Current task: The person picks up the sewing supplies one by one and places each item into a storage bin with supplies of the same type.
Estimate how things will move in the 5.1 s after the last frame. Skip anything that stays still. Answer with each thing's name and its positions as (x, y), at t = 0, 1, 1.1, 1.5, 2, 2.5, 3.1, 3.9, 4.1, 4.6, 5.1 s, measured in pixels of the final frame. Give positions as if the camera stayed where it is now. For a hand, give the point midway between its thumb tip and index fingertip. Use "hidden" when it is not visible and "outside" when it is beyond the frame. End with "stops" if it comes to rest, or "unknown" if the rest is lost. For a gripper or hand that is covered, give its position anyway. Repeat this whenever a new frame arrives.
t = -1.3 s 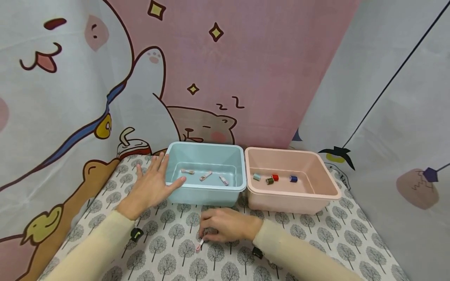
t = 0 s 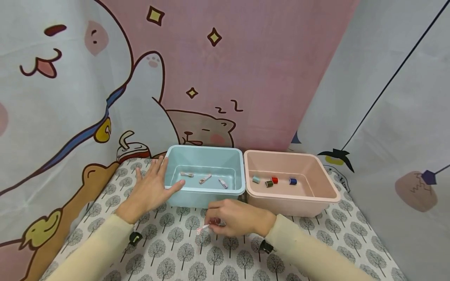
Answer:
small pink and white clip: (202, 229) (205, 182) (204, 180) (201, 169) (198, 158) (194, 156) (191, 155) (196, 179) stops
right hand: (213, 228) (216, 184) (216, 180) (212, 168) (209, 158) (203, 155) (201, 155) (202, 157) (201, 159) (203, 163) unknown

